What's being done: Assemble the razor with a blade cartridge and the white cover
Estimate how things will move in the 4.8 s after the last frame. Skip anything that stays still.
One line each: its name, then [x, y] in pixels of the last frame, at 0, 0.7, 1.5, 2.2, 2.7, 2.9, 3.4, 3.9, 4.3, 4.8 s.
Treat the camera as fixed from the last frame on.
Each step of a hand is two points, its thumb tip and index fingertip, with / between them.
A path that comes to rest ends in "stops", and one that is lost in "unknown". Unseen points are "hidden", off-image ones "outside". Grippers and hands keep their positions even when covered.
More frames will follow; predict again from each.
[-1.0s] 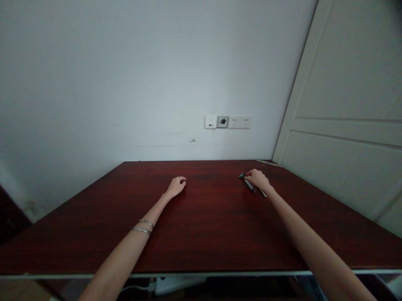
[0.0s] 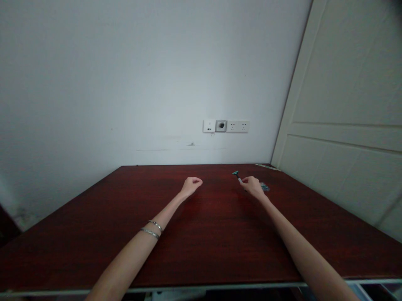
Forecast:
black and silver razor handle: [240, 181] [208, 175] [187, 192] stops
white toothbrush: [256, 192] [256, 192] [256, 192] [256, 192] [256, 192] [255, 190] [253, 186] [243, 181] [209, 181] [205, 185]
razor blade cartridge: [236, 172] [203, 163] [187, 180] [187, 183] [186, 182] [187, 184] [187, 184] [187, 184] hidden hidden
left hand: [202, 183]/[203, 183] [210, 171]/[210, 177] [189, 186]/[186, 191] [190, 189]/[185, 193] [190, 187]/[183, 192] [187, 180]/[182, 187] [187, 180]/[183, 187] [188, 177]/[187, 184] [202, 176]/[201, 182] [206, 179]/[203, 186]
right hand: [241, 183]/[241, 183] [210, 177]/[208, 177] [211, 183]/[209, 185] [210, 184]/[208, 189] [221, 180]/[219, 181] [243, 180]/[242, 178] [254, 188]/[258, 186] [243, 182]/[244, 183] [211, 184]/[210, 184] [205, 187]/[206, 188]

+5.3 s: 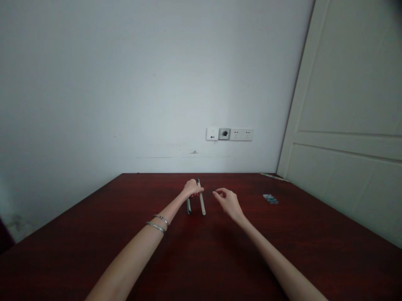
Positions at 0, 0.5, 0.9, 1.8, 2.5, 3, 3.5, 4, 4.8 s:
white toothbrush: [202, 198] [197, 204] [195, 205] [196, 206] [195, 204] [195, 204] [195, 204] [195, 204] [200, 209]
clear pack of teal blade cartridges: [271, 199] [271, 199] [271, 199] [271, 199] [271, 199] [271, 198] [245, 197] [218, 195] [213, 199]
left hand: [202, 191]/[200, 194] [198, 196]/[196, 197] [196, 200]/[195, 199] [196, 198]/[195, 197] [190, 192]/[189, 197] [191, 191]/[190, 197] [190, 194]/[189, 199] [195, 199]/[193, 201] [199, 202]/[196, 199]
right hand: [215, 192]/[215, 193] [215, 193]/[214, 198] [216, 195]/[215, 200] [216, 196]/[215, 201] [262, 190]/[263, 183] [269, 201]/[272, 190] unknown

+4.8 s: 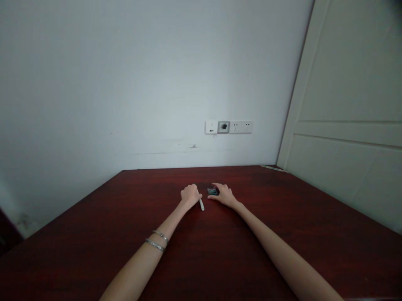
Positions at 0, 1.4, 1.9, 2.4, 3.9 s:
left hand: [200, 196]/[196, 192] [193, 196]/[187, 201] unknown
right hand: [209, 197]/[212, 184] [199, 203]/[201, 200] [205, 192]/[207, 190] [228, 190]/[227, 186] [228, 190]/[227, 186]

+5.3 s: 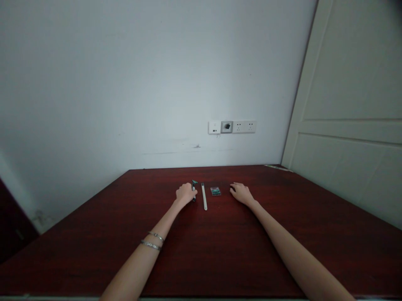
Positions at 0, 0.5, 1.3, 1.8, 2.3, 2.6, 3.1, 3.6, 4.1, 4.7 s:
black and silver razor handle: [194, 192] [198, 183] [207, 184] [207, 192] [205, 193] [206, 194] [206, 194] [207, 189] stops
razor blade cartridge: [195, 181] [200, 172] [206, 170] [199, 178] [197, 181] [198, 182] [197, 184] [199, 179] stops
left hand: [195, 192]/[192, 193] [199, 183]/[197, 188] [194, 173]/[195, 180] [192, 172]/[203, 176] [193, 173]/[204, 175] [193, 174]/[205, 176] [194, 176]/[204, 177] [195, 173]/[202, 176] [198, 179]/[202, 177] [198, 180]/[202, 175]
right hand: [231, 189]/[230, 185] [208, 180]/[206, 183] [205, 177]/[205, 180] [202, 180]/[203, 188] [201, 181]/[200, 190] [202, 182]/[201, 190] [201, 183]/[200, 191] [204, 178]/[204, 188] stops

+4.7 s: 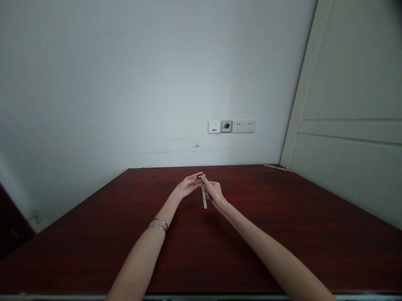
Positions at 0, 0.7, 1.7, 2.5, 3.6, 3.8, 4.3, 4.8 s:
black and silver razor handle: [207, 188] [207, 189] [207, 188] [211, 184] [212, 184] [211, 181] [206, 179] [203, 178]
razor blade cartridge: [199, 176] [199, 176] [199, 176] hidden [189, 190] [189, 190] hidden hidden
left hand: [198, 178]/[201, 173] [197, 177]/[201, 173] [197, 179]/[201, 173] [195, 185]/[193, 182] [194, 182]/[192, 181] [197, 179]/[198, 180] [207, 188]/[208, 183] [207, 183]/[208, 182]
right hand: [202, 176]/[203, 188] [203, 176]/[203, 188] [202, 176]/[204, 188] [207, 173]/[205, 181] [208, 172]/[206, 180] [210, 171]/[206, 176] [207, 173]/[208, 173] [208, 172]/[206, 172]

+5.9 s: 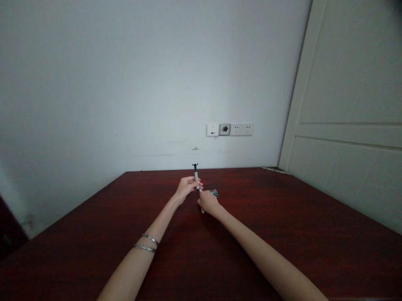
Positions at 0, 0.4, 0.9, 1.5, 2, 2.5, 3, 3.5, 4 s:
white toothbrush: [201, 201] [202, 195] [211, 178] [210, 172] stops
left hand: [201, 182]/[201, 181] [201, 181]/[201, 180] [201, 182]/[200, 182] [198, 188]/[198, 185] stops
right hand: [201, 200]/[201, 198] [202, 196]/[202, 195] [214, 183]/[209, 182] [218, 176]/[214, 173] stops

